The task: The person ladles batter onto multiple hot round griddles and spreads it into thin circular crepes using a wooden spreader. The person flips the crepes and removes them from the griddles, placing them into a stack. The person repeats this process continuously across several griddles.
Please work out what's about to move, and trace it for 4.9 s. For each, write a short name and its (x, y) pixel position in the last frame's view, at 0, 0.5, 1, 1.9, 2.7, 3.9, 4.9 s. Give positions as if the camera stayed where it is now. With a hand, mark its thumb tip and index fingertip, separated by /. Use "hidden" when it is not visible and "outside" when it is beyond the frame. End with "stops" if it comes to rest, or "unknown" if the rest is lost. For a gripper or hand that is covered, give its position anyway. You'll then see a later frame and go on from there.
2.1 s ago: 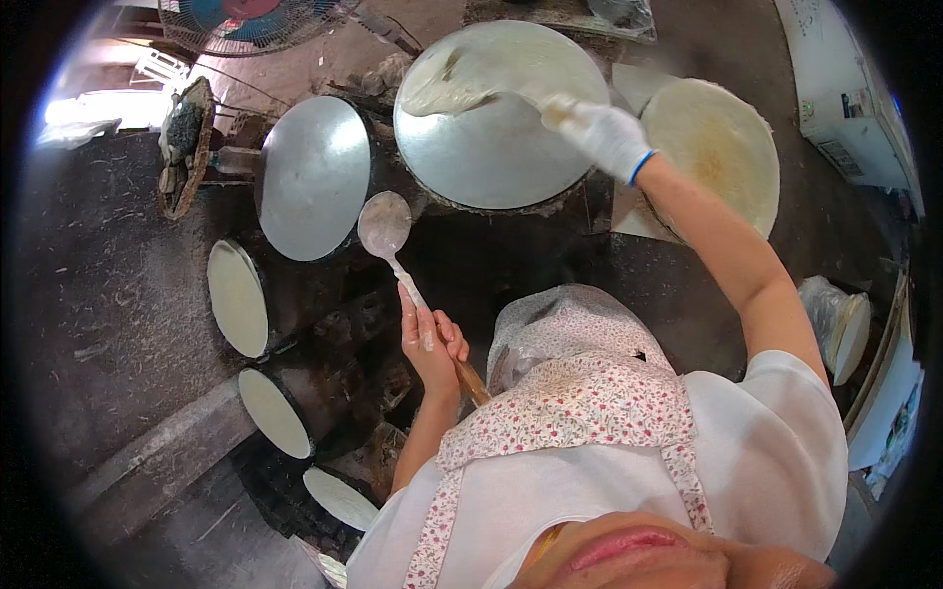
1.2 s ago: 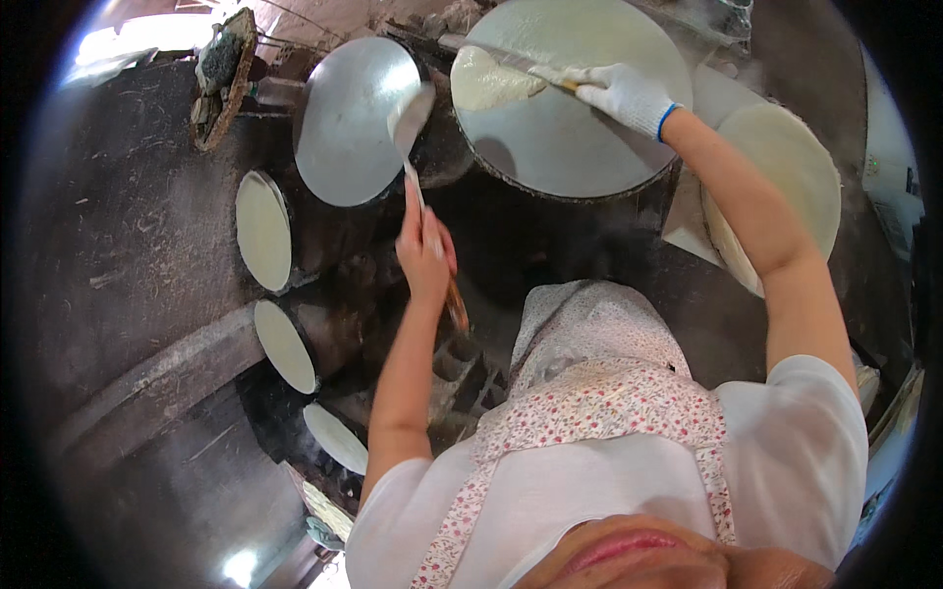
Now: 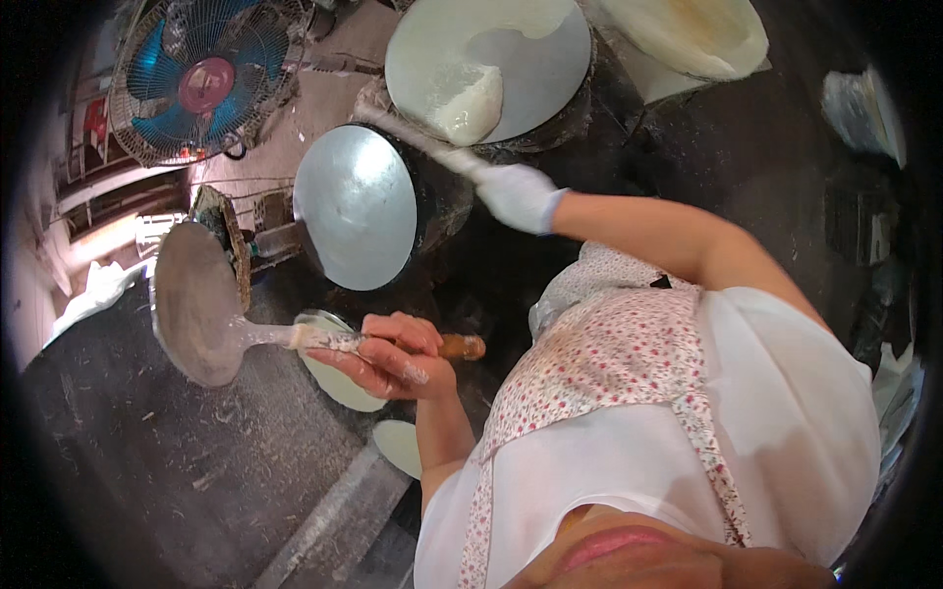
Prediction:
metal ladle with wooden handle: (302, 337) (352, 337) (378, 303) (421, 261) (447, 231) (399, 127) (411, 173)
long flat wooden spreader: (449, 155) (459, 126) (469, 161) (576, 76) (599, 78) (538, 81) (527, 110)
left hand: (363, 343)/(291, 337) (390, 363)/(349, 339) (416, 339)/(374, 309) (473, 306)/(422, 268) (485, 275)/(443, 235) (410, 134)/(389, 112) (400, 195)/(396, 190)
right hand: (492, 189)/(460, 166) (481, 161)/(467, 127) (497, 192)/(479, 166) (603, 119)/(581, 90) (616, 122)/(615, 96) (579, 107)/(570, 86) (569, 140)/(567, 121)

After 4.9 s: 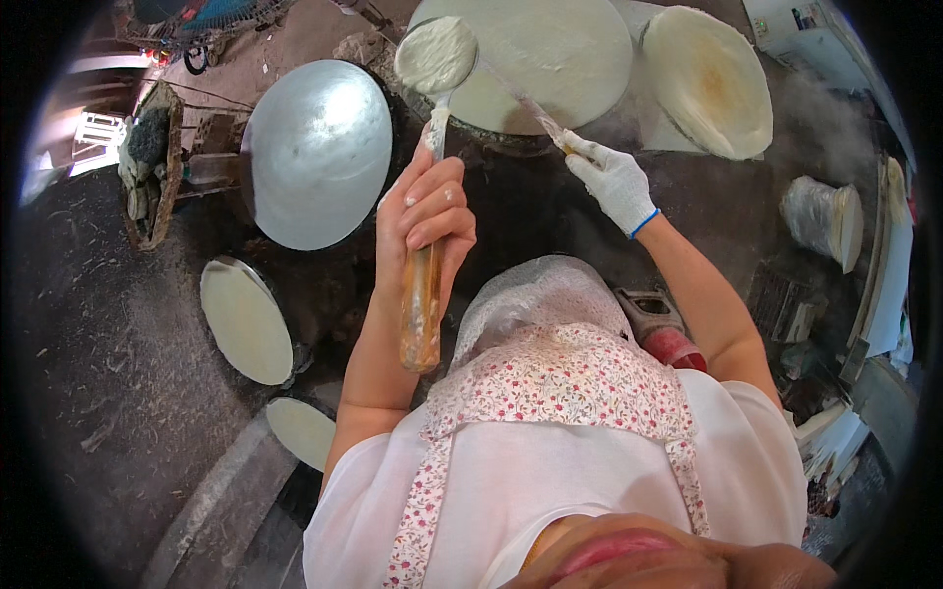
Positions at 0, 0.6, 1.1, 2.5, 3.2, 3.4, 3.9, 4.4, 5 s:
metal ladle with wooden handle: (436, 135) (299, 244) (308, 217) (257, 250) (274, 296) (274, 297) (289, 304) (309, 309) (326, 297)
long flat wooden spreader: (542, 116) (547, 102) (549, 130) (402, 140) (354, 131) (343, 126) (333, 133) (319, 138) (304, 161)
left hand: (410, 155)/(417, 148) (288, 261)/(294, 258) (298, 237)/(306, 218) (269, 265)/(258, 243) (293, 327)/(279, 300) (296, 328)/(281, 303) (312, 333)/(294, 309) (336, 332)/(312, 312) (356, 318)/(330, 302)
right hand: (574, 159)/(575, 141) (560, 137)/(552, 118) (558, 172)/(562, 129) (409, 188)/(417, 155) (362, 169)/(376, 144) (359, 157)/(370, 138) (347, 156)/(359, 140) (350, 149)/(350, 141) (340, 161)/(341, 151)

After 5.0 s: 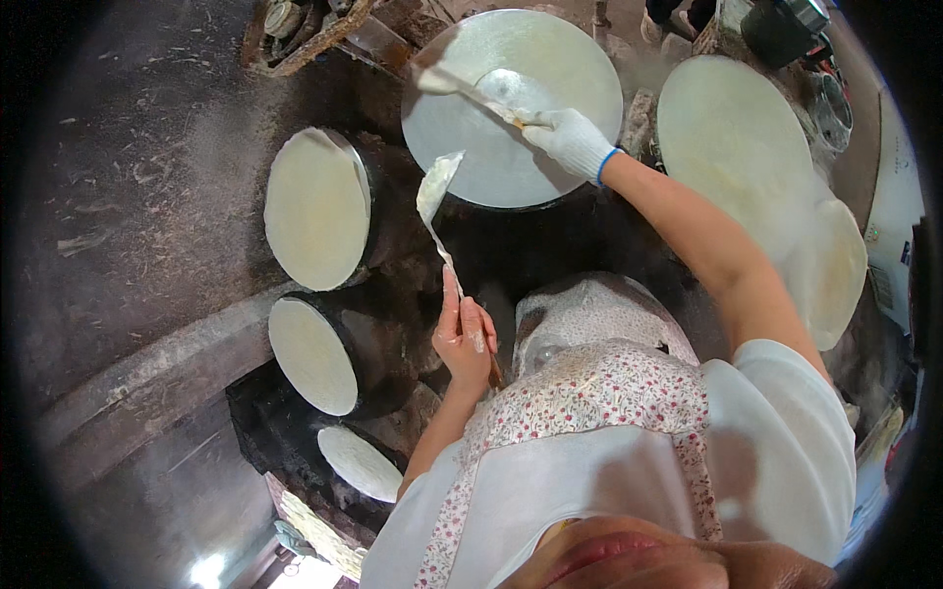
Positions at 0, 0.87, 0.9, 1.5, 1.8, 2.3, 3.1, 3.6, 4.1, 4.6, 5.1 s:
metal ladle with wooden handle: (448, 261) (455, 272) (457, 273) (385, 190) (410, 191) (410, 248) (321, 315) (361, 312) (404, 322) (450, 362) (454, 366)
long flat wooden spreader: (494, 105) (520, 105) (529, 80) (479, 142) (534, 118) (584, 164) (444, 172) (456, 198) (567, 200) (588, 185) (600, 164)
left hand: (470, 302)/(449, 268) (476, 312)/(458, 281) (477, 312)/(459, 281) (409, 215)/(392, 192) (431, 213)/(414, 193) (430, 289)/(409, 253) (336, 348)/(315, 313) (370, 349)/(361, 315) (416, 367)/(407, 333) (468, 399)/(451, 364) (474, 404)/(453, 369)
right hand: (533, 133)/(533, 122) (546, 121)/(541, 121) (540, 116)/(537, 118) (529, 147)/(520, 136) (563, 132)/(555, 116) (618, 219)/(611, 181) (457, 221)/(461, 184) (476, 243)/(480, 220) (565, 254)/(569, 226) (596, 220)/(590, 191) (606, 220)/(602, 197)

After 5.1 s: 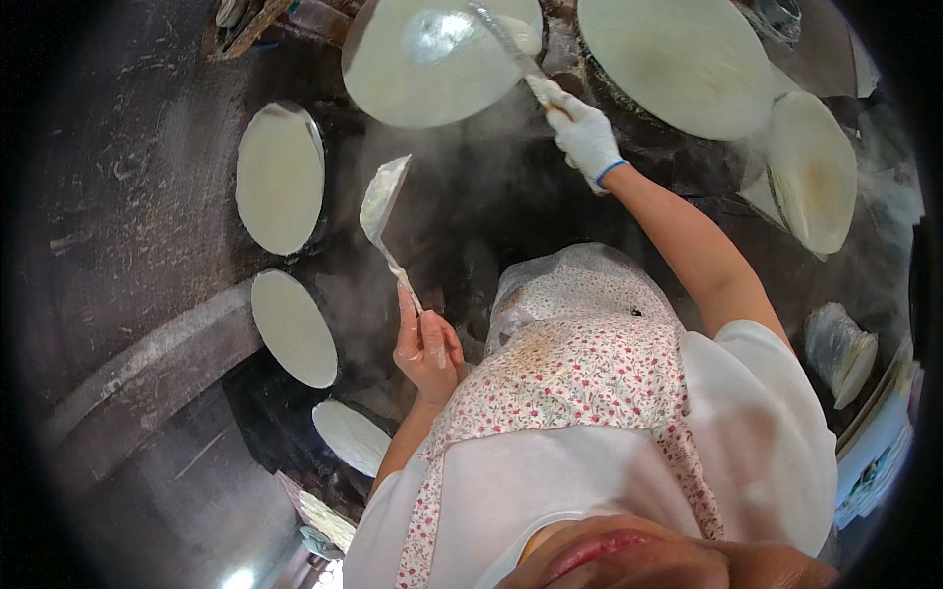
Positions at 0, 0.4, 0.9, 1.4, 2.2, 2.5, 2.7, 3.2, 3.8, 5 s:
metal ladle with wooden handle: (402, 277) (406, 255) (391, 247) (354, 259) (352, 268) (366, 274) (375, 272) (379, 275) (366, 156) (291, 189)
long flat wooden spreader: (533, 77) (530, 36) (491, 78) (549, 74) (485, 65) (479, 54) (483, 65) (539, 87) (486, 128) (489, 153)
left hand: (428, 315)/(404, 282) (429, 298)/(409, 263) (409, 293)/(392, 253) (368, 297)/(356, 263) (368, 304)/(353, 272) (384, 307)/(367, 278) (397, 309)/(379, 277) (397, 309)/(381, 279) (371, 174)/(370, 146) (291, 206)/(286, 251)
right hand: (550, 127)/(543, 109) (544, 79)/(537, 65) (513, 111)/(510, 87) (536, 109)/(542, 88) (503, 90)/(507, 71) (505, 76)/(506, 61) (501, 85)/(499, 66) (560, 133)/(553, 103) (513, 142)/(505, 112) (511, 182)/(508, 150)

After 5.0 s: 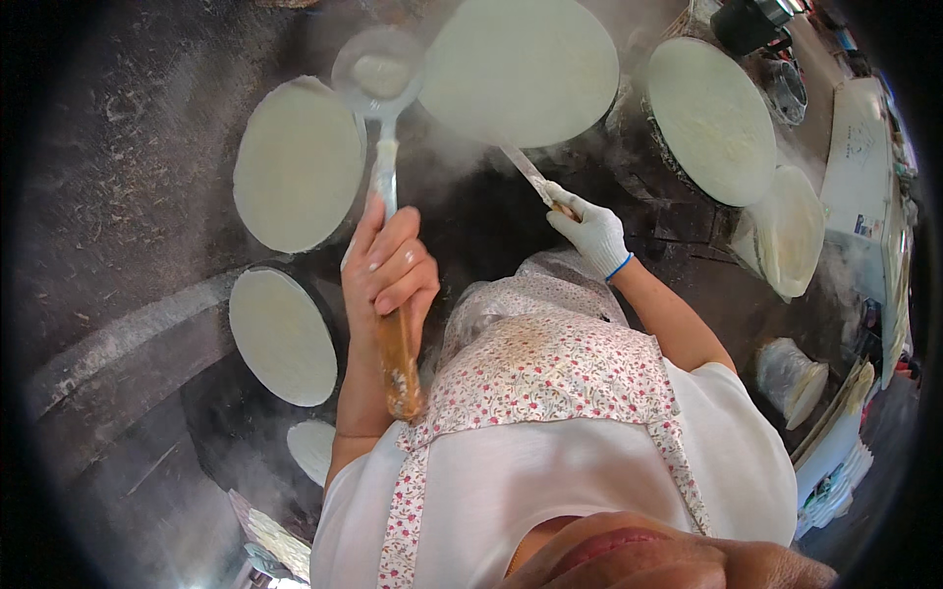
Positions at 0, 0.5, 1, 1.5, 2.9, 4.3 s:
metal ladle with wooden handle: (385, 177) (423, 260) (466, 333) (395, 433) (478, 432) (415, 451)
long flat wooden spreader: (538, 181) (564, 108) (571, 118) (511, 172) (405, 272) (378, 317)
left hand: (373, 198)/(370, 251) (410, 282)/(424, 321) (455, 346)/(466, 354) (400, 445)/(391, 433) (488, 447)/(480, 426) (435, 469)/(415, 456)
right hand: (557, 212)/(556, 181) (582, 129)/(567, 123) (602, 156)/(582, 119) (543, 207)/(527, 172) (388, 254)/(386, 247) (385, 316)/(401, 310)

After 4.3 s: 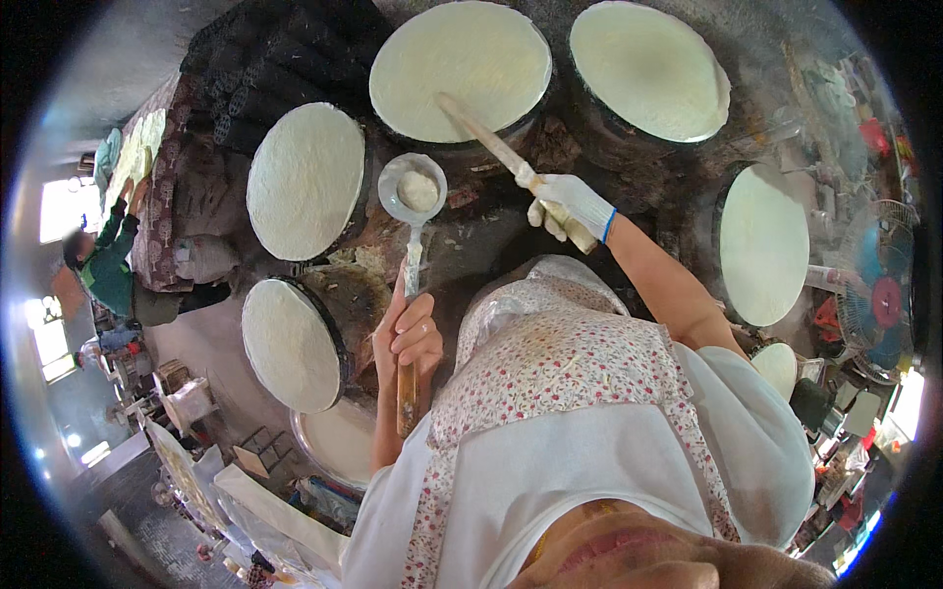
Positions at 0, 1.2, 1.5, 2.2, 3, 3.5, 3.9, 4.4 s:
metal ladle with wooden handle: (413, 262) (398, 279) (407, 266) (473, 235) (451, 272) (382, 284) (351, 310) (360, 279)
long flat wooden spreader: (519, 168) (531, 231) (697, 157) (617, 224) (718, 48) (645, 46) (565, 55) (545, 27)
thin round crepe: (650, 71) (650, 71) (650, 71) (650, 71) (641, 78) (598, 47) (437, 62) (460, 80)
left hand: (396, 294)/(407, 264) (379, 310)/(393, 279) (388, 300)/(399, 292) (448, 261)/(469, 243) (441, 302)/(445, 260) (368, 313)/(378, 279) (345, 339)/(348, 303) (353, 309)/(355, 273)
right hand: (531, 177)/(528, 189) (571, 269)/(573, 228) (680, 207)/(703, 189) (645, 277)/(658, 244) (715, 68)/(721, 79) outside outside (539, 43)/(551, 47)

